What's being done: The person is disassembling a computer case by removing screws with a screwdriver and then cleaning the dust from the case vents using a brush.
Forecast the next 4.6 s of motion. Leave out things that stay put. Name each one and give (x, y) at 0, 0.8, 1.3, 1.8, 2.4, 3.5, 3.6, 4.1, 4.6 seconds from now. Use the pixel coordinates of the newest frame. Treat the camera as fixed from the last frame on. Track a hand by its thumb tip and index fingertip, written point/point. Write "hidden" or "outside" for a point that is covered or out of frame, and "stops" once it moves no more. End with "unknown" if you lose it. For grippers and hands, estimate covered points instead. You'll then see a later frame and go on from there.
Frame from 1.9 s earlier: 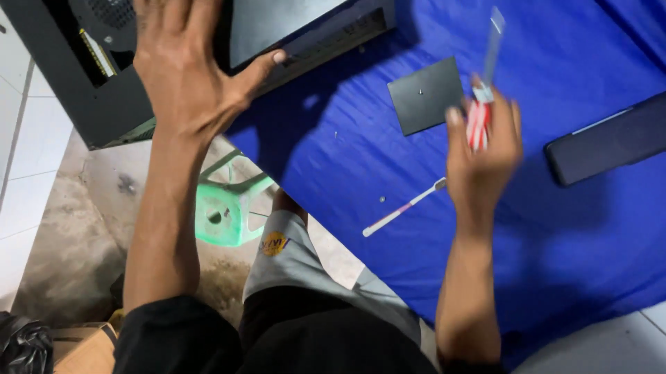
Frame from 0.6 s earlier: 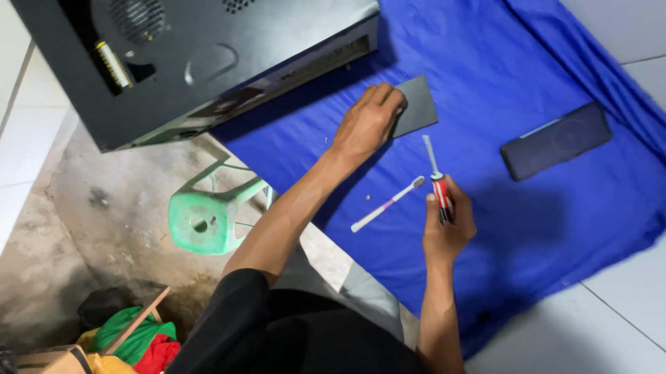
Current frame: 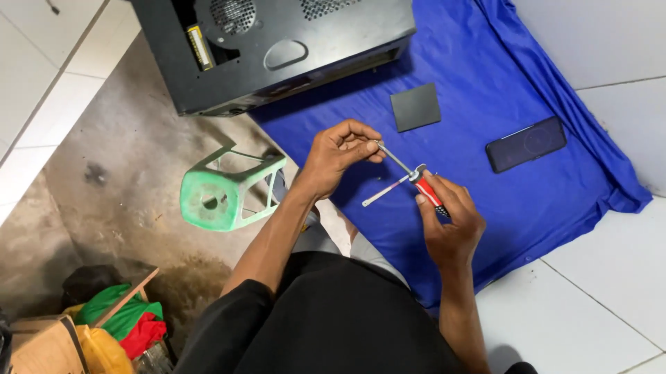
red and white handled screwdriver: (417, 178) (393, 167) (400, 142) (396, 99) (396, 94) (389, 98) (388, 106) (419, 176) (414, 192)
small metal screw: (380, 143) (363, 124) (381, 93) (379, 49) (382, 45) (374, 47) (375, 55) hidden hidden
left hand: (375, 145)/(377, 135) (362, 127)/(367, 117) (373, 112)/(378, 72) (362, 54)/(352, 4) (363, 53)/(354, 4) (356, 54)/(348, 1) (355, 62)/(344, 12) (334, 151)/(334, 147) (379, 171)/(381, 169)
right hand: (417, 194)/(424, 175) (397, 185)/(396, 162) (403, 163)/(405, 139) (396, 121)/(403, 99) (395, 116)/(402, 92) (401, 114)/(389, 107) (398, 124)/(390, 114) (420, 188)/(424, 183) (413, 205)/(422, 197)

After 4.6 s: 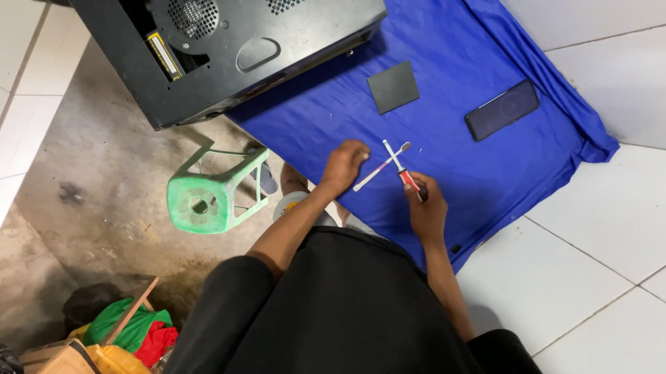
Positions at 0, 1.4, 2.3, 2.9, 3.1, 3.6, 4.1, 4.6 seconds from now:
red and white handled screwdriver: (403, 172) (385, 155) (381, 110) (373, 92) (371, 92) (370, 92) (370, 88) (373, 84)
small metal screw: hidden (355, 122) (359, 59) (351, 40) (351, 40) (350, 41) stops
left hand: (366, 155)/(368, 152) (348, 120)/(355, 118) (333, 78)/(325, 59) (314, 58)/(304, 33) (315, 60)/(304, 34) (316, 60)/(307, 35) (324, 51)/(307, 28) (327, 58)/(312, 21)
right hand: (404, 186)/(412, 176) (391, 168)/(393, 156) (382, 132)/(390, 115) (374, 114)/(383, 97) (372, 114)/(381, 97) (371, 114)/(380, 98) (366, 119)/(378, 96) (376, 112)/(388, 95)

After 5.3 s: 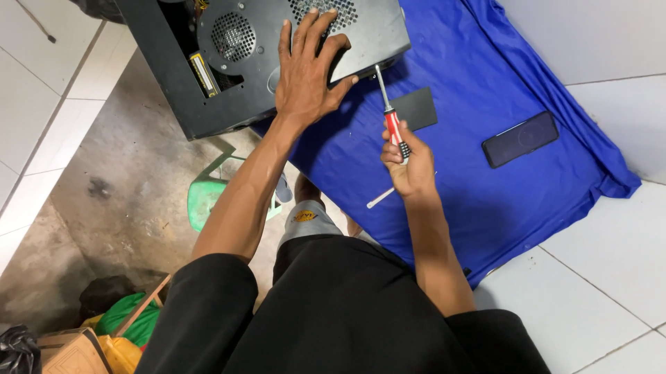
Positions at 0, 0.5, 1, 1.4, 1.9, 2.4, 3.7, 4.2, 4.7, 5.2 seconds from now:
left hand: (363, 75)/(346, 45) (359, 77)/(345, 46) (361, 75)/(343, 45) (355, 76)/(344, 45) (362, 70)/(345, 41) (363, 71)/(345, 41) (347, 79)/(338, 48) (356, 78)/(340, 48) (352, 71)/(361, 33) (355, 73)/(361, 40)
right hand: (405, 123)/(389, 122) (391, 122)/(393, 116) (393, 122)/(402, 107) (380, 129)/(394, 114) (381, 129)/(396, 115) (400, 115)/(392, 107) (372, 127)/(385, 113) (379, 127)/(394, 107) (403, 109)/(388, 109) (400, 110)/(382, 110)

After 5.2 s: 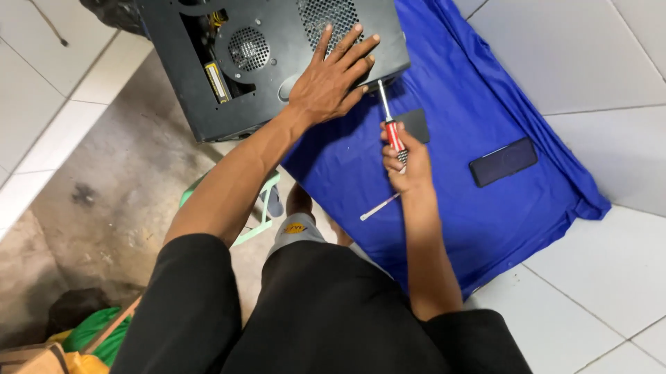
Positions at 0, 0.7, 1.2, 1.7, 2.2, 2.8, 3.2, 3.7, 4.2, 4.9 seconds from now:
red and white handled screwdriver: (390, 123) (397, 141) (432, 165) (473, 74) (511, 18) (385, 131) (384, 137) (382, 143) (381, 150) hidden
white and pink toothbrush: (390, 199) (390, 199) (390, 199) (390, 199) (390, 199) (390, 199) (390, 199) (390, 199) (414, 214) (323, 143)
dark grey computer case: (266, 33) (266, 33) (266, 33) outside outside outside (327, 13) outside (321, 15) (321, 15)
left hand: (364, 88)/(371, 60) (360, 95)/(367, 60) (251, 124)/(232, 87) (192, 50)/(228, 57) (255, 91)/(258, 87) outside outside outside (227, 12)/outside (326, 106)/(344, 65)
right hand: (403, 126)/(386, 125) (397, 153)/(407, 143) (414, 175)/(420, 168) (459, 60)/(456, 67) (485, 0)/(489, 5) (374, 132)/(387, 131) (409, 127)/(396, 117) (408, 79)/(408, 80) (406, 210)/(412, 214) (328, 154)/(336, 134)

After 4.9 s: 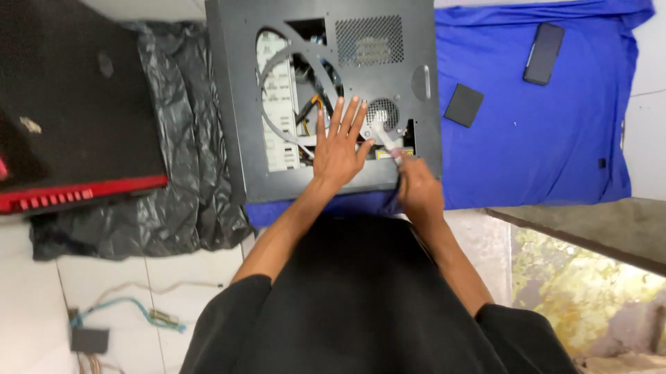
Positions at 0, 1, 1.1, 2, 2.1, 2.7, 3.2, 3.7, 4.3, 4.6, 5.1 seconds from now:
white and pink toothbrush: (395, 153) (410, 131) (388, 143) (378, 78) (418, 58) (391, 38) (378, 17) (223, 72) (215, 151) (245, 219) (256, 251)
left hand: (374, 140)/(364, 104) (367, 138)/(364, 106) (368, 139)/(364, 106) (362, 95)/(352, 59) (360, 92)/(350, 57) (354, 85)/(343, 51) (327, 67)/(307, 29) (237, 94)/(212, 68) (215, 166)/(206, 142) (224, 205)/(208, 182) (222, 215)/(205, 197)
right hand: (403, 169)/(396, 151) (419, 148)/(414, 134) (398, 158)/(391, 147) (386, 103)/(381, 90) (420, 83)/(419, 65) (394, 64)/(388, 50) (384, 46)/(380, 41) (252, 108)/(232, 78) (262, 153)/(238, 149) (288, 222)/(263, 215) (292, 245)/(270, 237)

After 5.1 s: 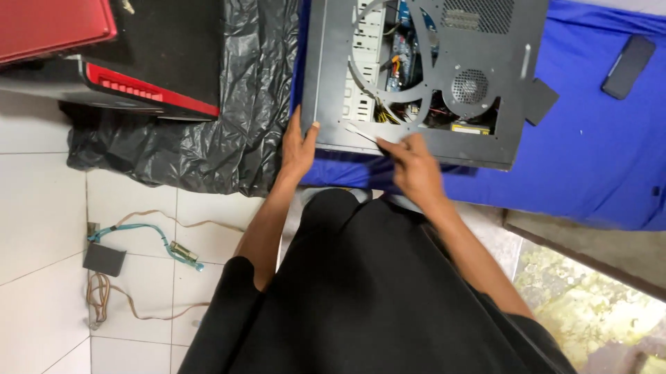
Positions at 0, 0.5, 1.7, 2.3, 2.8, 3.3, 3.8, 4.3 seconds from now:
white and pink toothbrush: (377, 140) (508, 168) (511, 113) (497, 58) (495, 50) (517, 54) (515, 13) (511, 62)
left hand: (317, 126)/(301, 107) (321, 126)/(310, 95) (465, 112)/(468, 80) (469, 78)/(466, 41) (471, 76)/(462, 36) (473, 75)/(462, 35) (475, 77)/(456, 35) (476, 69)/(454, 29)
right hand: (398, 153)/(378, 141) (510, 191)/(506, 169) (518, 137)/(511, 115) (511, 85)/(496, 62) (510, 72)/(490, 51) (527, 84)/(516, 57) (524, 45)/(514, 16) (512, 95)/(511, 64)

